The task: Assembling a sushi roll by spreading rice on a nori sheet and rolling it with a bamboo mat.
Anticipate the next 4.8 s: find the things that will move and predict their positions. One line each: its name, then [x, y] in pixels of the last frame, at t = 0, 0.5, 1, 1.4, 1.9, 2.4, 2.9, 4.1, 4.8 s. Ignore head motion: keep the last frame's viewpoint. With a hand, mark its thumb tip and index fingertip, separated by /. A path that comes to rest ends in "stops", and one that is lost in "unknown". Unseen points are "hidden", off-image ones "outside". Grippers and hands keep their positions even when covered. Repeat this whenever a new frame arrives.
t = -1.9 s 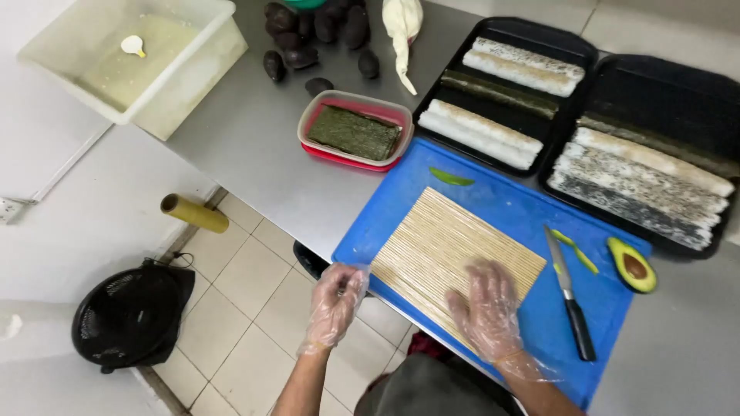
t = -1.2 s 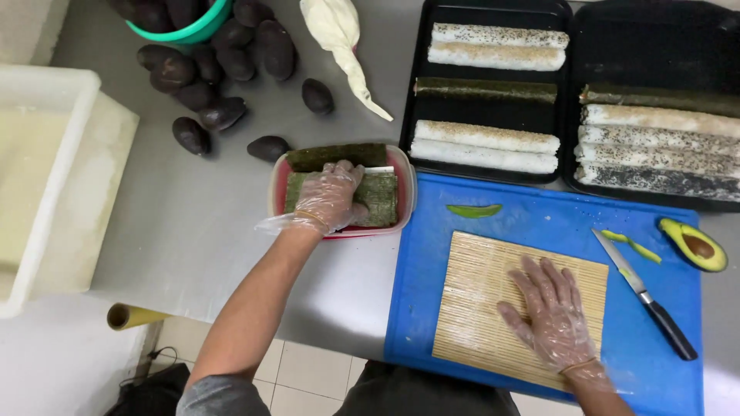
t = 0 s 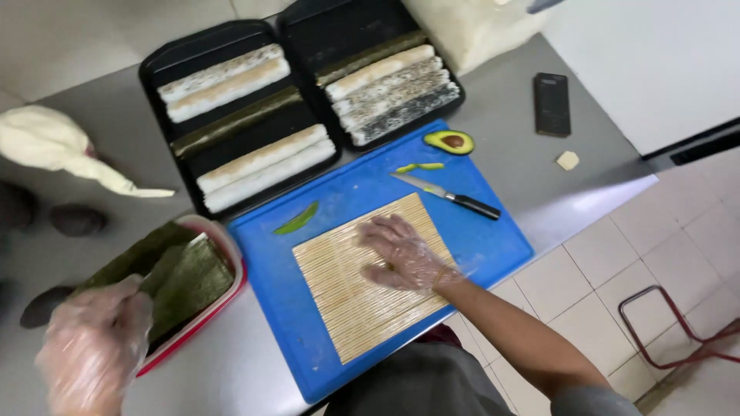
rectangular nori sheet: [173, 277] [349, 263] [368, 256] [367, 259] [381, 249] [367, 280] stops
rectangular nori sheet: [171, 277] [360, 257] [374, 249] [367, 254] [293, 275] [167, 302] stops
left hand: [135, 302]/[139, 281] [365, 284]/[338, 261] [392, 283]/[365, 258] [383, 281]/[365, 269] [276, 292]/[267, 307] [215, 315]/[215, 318] [356, 292]/[337, 282] [401, 270]/[386, 240] [413, 273]/[385, 234]
right hand: [363, 273]/[355, 241] [370, 304]/[363, 237] [391, 302]/[391, 253] [395, 289]/[381, 253] [401, 275]/[384, 252] [393, 299]/[348, 268] [397, 289]/[391, 253] [405, 278]/[400, 270] outside

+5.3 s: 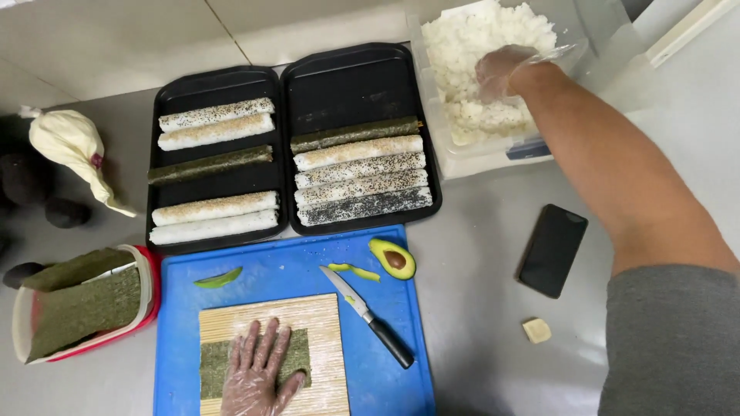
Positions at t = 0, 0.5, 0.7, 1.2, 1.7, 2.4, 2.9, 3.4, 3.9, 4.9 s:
small pinch of white rice: hidden hidden hidden [294, 388] [301, 382] [302, 381] [309, 377] [290, 379] stops
right hand: [491, 96]/[489, 94] [508, 79]/[486, 79] [480, 79]/[482, 65] [308, 392]/[307, 379] [313, 380]/[330, 368] [311, 337]/[335, 344] [329, 377]/[341, 362] [321, 353]/[335, 341] [322, 318]/[346, 318] [333, 377]/[336, 379]

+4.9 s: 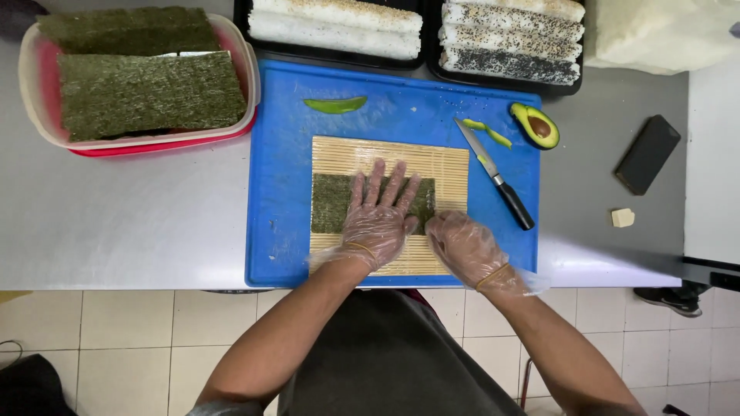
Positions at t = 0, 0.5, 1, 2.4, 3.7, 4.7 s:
small nori piece: hidden hidden hidden [88, 153] [461, 209] [452, 207]
small ragged nori pieces: hidden hidden hidden [159, 175] [189, 168] [189, 168]
left hand: [415, 220]/[418, 177] [411, 226]/[415, 176] [287, 143]/[289, 145] [119, 190]/[113, 212] [431, 226]/[432, 184] [439, 226]/[441, 186]
right hand: [429, 235]/[433, 237] [420, 208]/[437, 193] [465, 187]/[473, 189] [385, 211]/[402, 222] [476, 212]/[492, 198] [443, 207]/[444, 195]

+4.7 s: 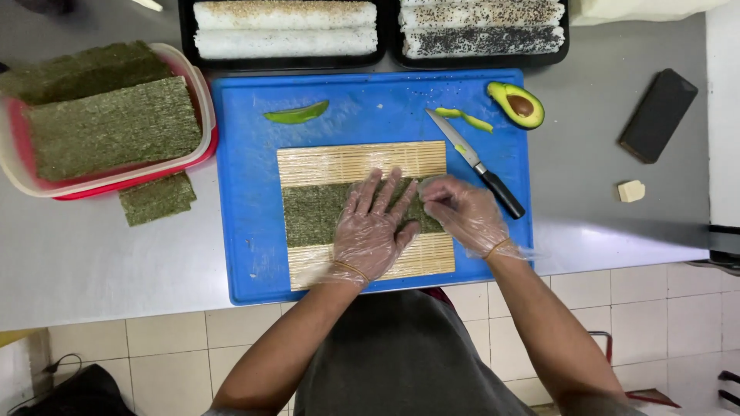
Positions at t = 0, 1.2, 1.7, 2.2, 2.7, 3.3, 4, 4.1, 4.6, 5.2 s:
small ragged nori pieces: [157, 199] [157, 199] [157, 199] [169, 196] [152, 220] [101, 168] hidden hidden hidden hidden
left hand: [418, 227]/[416, 185] [428, 260]/[412, 185] [422, 265]/[403, 180] [169, 186]/[103, 208] [144, 227]/[139, 221] [80, 187]/[78, 169] outside outside outside [131, 270]/[129, 246]
right hand: [423, 206]/[423, 193] [407, 232]/[428, 213] [416, 228]/[431, 216] [417, 225]/[434, 218] [419, 223]/[436, 215] [420, 225]/[436, 215] [434, 211]/[446, 214] [433, 203]/[441, 209] [174, 356]/[163, 346] [219, 261]/[220, 247]

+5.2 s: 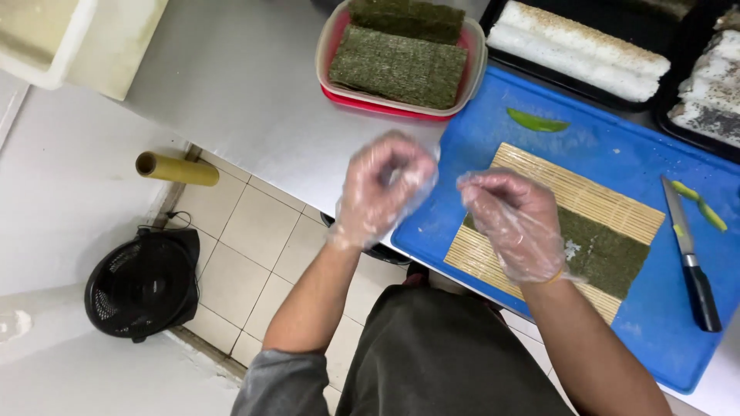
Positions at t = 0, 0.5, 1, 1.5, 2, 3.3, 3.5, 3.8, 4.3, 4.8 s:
left hand: [434, 163]/[431, 147] [414, 214]/[415, 207] [361, 225]/[345, 238] [371, 262]/[364, 268] [415, 231]/[421, 229] [545, 149]/[584, 165] [588, 184]/[594, 224] [635, 314]/[621, 303] outside outside
right hand: [455, 196]/[462, 187] [421, 205]/[425, 211] [546, 221]/[550, 217] [676, 281]/[678, 285] [639, 287]/[636, 285] [478, 275]/[486, 287] [466, 285]/[479, 296] [607, 306]/[531, 284] [554, 331]/[543, 332] [514, 312]/[548, 321]

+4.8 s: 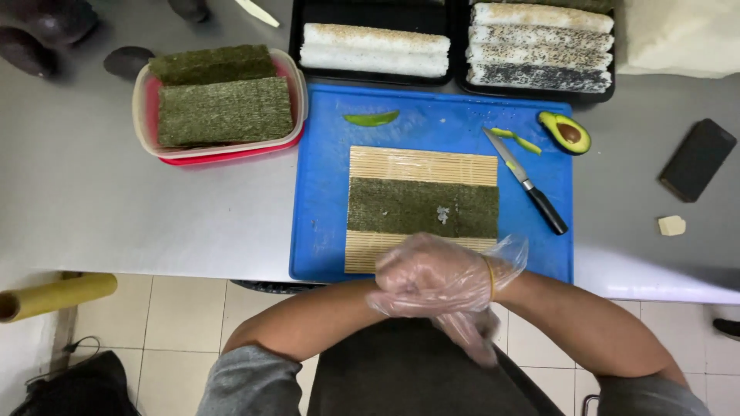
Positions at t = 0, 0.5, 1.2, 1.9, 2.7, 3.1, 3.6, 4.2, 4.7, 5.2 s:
left hand: [586, 336]/[589, 353] [497, 273]/[484, 281] [547, 306]/[510, 299] [503, 239]/[481, 247] [479, 247]/[459, 258] [485, 228]/[463, 238] [468, 247]/[455, 246] [454, 230]/[452, 228] [447, 227]/[444, 221] [449, 227]/[452, 225]
right hand: [384, 311]/[418, 303] [465, 328]/[368, 365] [481, 389]/[385, 377] [582, 122]/[544, 99] [539, 109]/[504, 97] [475, 114]/[461, 109] [408, 146]/[412, 144] [387, 159]/[389, 177] [376, 190]/[376, 192] [380, 199]/[374, 205]

